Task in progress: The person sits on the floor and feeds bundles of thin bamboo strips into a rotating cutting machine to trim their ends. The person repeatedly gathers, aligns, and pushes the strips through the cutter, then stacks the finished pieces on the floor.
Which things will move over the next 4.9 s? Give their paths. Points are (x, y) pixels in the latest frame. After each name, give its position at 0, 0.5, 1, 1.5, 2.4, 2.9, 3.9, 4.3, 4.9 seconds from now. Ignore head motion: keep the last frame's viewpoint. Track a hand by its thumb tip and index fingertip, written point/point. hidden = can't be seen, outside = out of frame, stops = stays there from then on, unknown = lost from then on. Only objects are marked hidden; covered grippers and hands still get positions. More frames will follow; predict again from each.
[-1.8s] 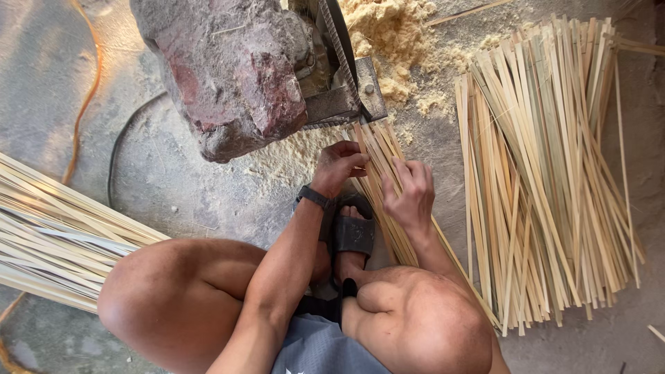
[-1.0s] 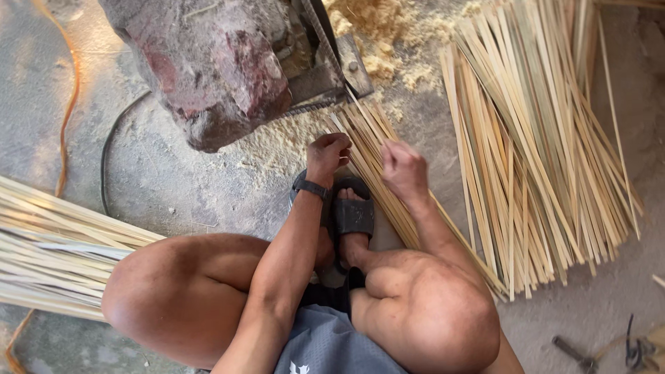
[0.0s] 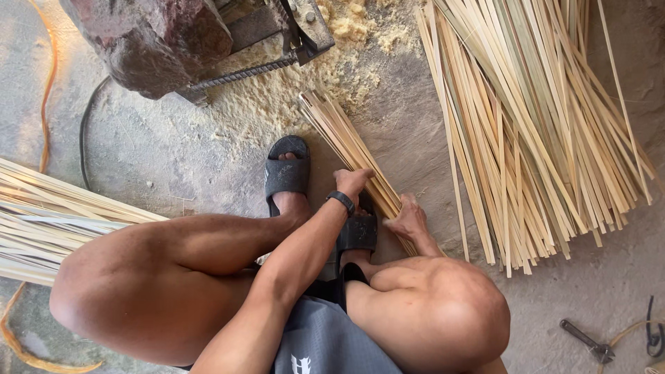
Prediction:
bundle of bamboo strips: (369, 175) (403, 143) (623, 105) (618, 85) (26, 305) (1, 288) hidden hidden hidden
left hand: (373, 168)/(348, 172) (426, 142)/(407, 140) outside (577, 122)/(577, 39) (83, 278)/(65, 277) (73, 256)/(37, 293) (440, 156)/(480, 142) (494, 163)/(523, 159) (493, 168)/(515, 159)
right hand: (385, 218)/(399, 200) (398, 212)/(407, 183) (531, 61)/(542, 28) (442, 118)/(489, 65) (252, 211)/(247, 163) (471, 209)/(485, 196) (480, 185)/(544, 167) (479, 186)/(529, 172) (552, 167)/(533, 166)

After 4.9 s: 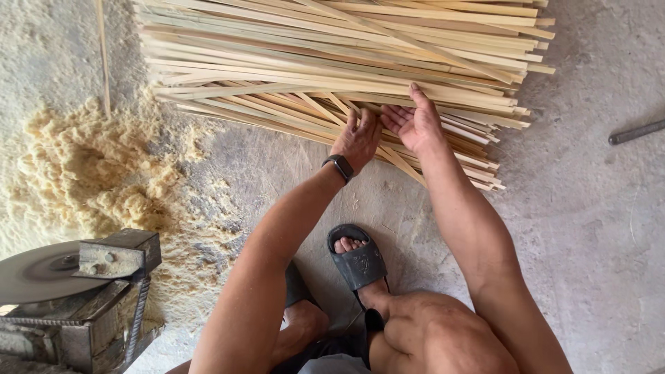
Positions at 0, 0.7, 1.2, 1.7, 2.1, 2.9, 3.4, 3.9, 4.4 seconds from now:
bundle of bamboo strips: hidden (320, 125) (313, 135) (321, 139) (317, 141) (319, 139) (335, 133) (350, 132) (400, 173)
brownish bamboo strip: hidden hidden hidden hidden (249, 112) (41, 48) stops
left hand: (371, 144)/(377, 117) (362, 148)/(365, 129) (317, 151)/(323, 136) (312, 145)/(311, 135) (262, 113)/(268, 102) (299, 112)/(307, 89) (360, 137)/(366, 120) (331, 98)/(347, 21) (339, 53)/(366, 15)
right hand: (412, 88)/(403, 96) (387, 145)/(406, 127) (356, 126)/(367, 108) (349, 135)/(353, 135) (355, 132)/(358, 130) (358, 177)/(350, 182) (407, 130)/(387, 133) (406, 122)/(404, 120) (470, 159)/(464, 152)

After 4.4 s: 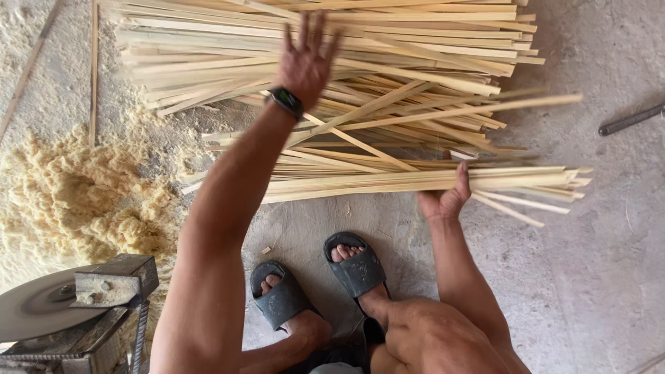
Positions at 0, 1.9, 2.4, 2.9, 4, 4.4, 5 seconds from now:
bundle of bamboo strips: (390, 182) (279, 325) outside outside (264, 332) (252, 334) (247, 316)
single bamboo strip: hidden hidden hidden hidden hidden (219, 329) (219, 296)
left hand: (320, 67)/(344, 29) (341, 340)/(281, 275) (300, 324)/outside (336, 361)/(198, 336) (176, 327)/(185, 308) (164, 319)/(173, 303) (170, 300)/(184, 283)

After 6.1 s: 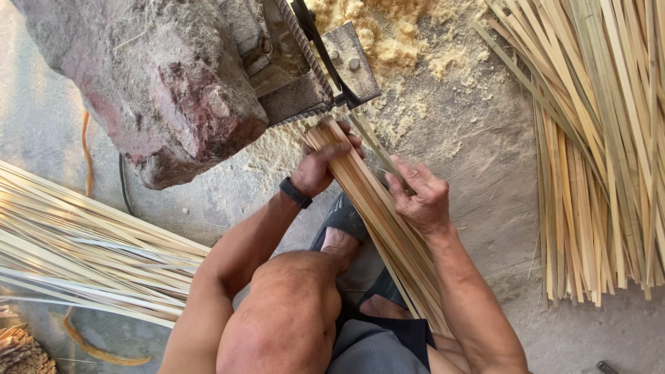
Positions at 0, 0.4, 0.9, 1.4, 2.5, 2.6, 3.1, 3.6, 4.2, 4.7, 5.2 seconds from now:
single bamboo strip: hidden hidden (413, 184) (406, 188) (452, 213) stops
single bamboo strip: hidden hidden hidden hidden hidden (397, 183) (398, 181) (412, 206) hidden hidden hidden
single bamboo strip: hidden hidden hidden hidden hidden hidden hidden hidden (388, 172) (406, 187) hidden
left hand: (345, 147)/(346, 128) (349, 140)/(355, 138) (352, 136)/(357, 134) (350, 139)/(359, 136) (349, 142)/(354, 133) (347, 143)/(351, 135) (348, 139)/(356, 136) (345, 141)/(351, 134) (346, 139)/(353, 136) (349, 141)/(350, 124) (351, 142)/(354, 136)
right hand: (393, 172)/(394, 157) (365, 136)/(367, 128) (383, 166)/(388, 157) (355, 123)/(358, 114) (385, 168)/(385, 158) (382, 161)/(382, 150) (355, 120)/(355, 126) (381, 171)/(384, 157) (353, 122)/(351, 125) (379, 159)/(379, 150) (378, 150)/(384, 137)

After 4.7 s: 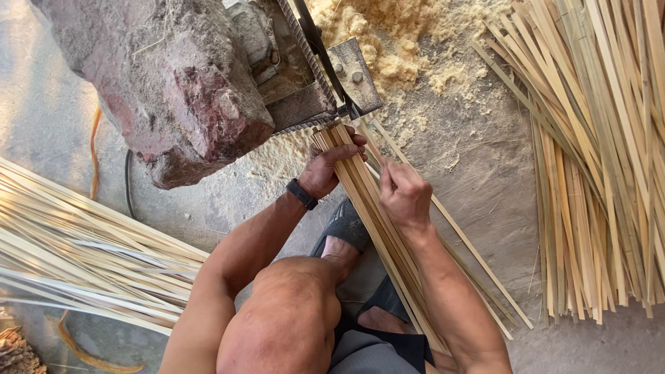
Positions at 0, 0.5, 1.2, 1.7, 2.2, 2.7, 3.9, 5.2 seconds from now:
single bamboo strip: hidden hidden hidden (409, 187) (391, 180) hidden hidden hidden
left hand: (352, 149)/(353, 132) (354, 149)/(357, 144) (352, 146)/(359, 146) (355, 144)/(361, 141) (353, 147)/(363, 148) (351, 150)/(352, 135) stops
right hand: (381, 167)/(381, 158) (380, 158)/(386, 146) (370, 147)/(372, 143) (393, 177)/(403, 163) (358, 129)/(361, 122) (389, 175)/(390, 159) (382, 170)/(387, 160) (378, 161)/(378, 153)

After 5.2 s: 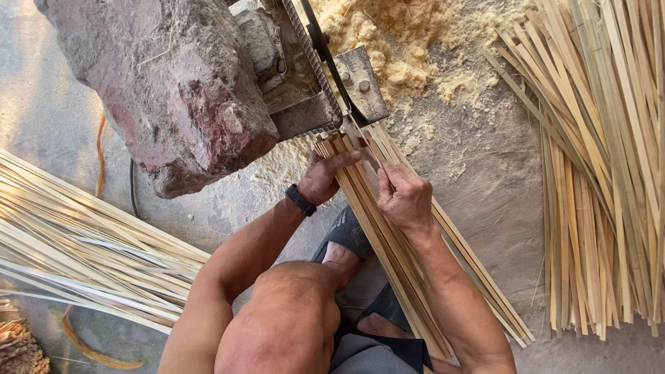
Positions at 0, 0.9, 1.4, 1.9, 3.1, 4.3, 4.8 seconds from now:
right hand: (381, 172)/(382, 163) (379, 185)/(381, 175) (369, 152)/(372, 145) (379, 163)/(380, 155) (363, 142)/(366, 132) (389, 182)/(390, 172) (383, 169)/(387, 158)

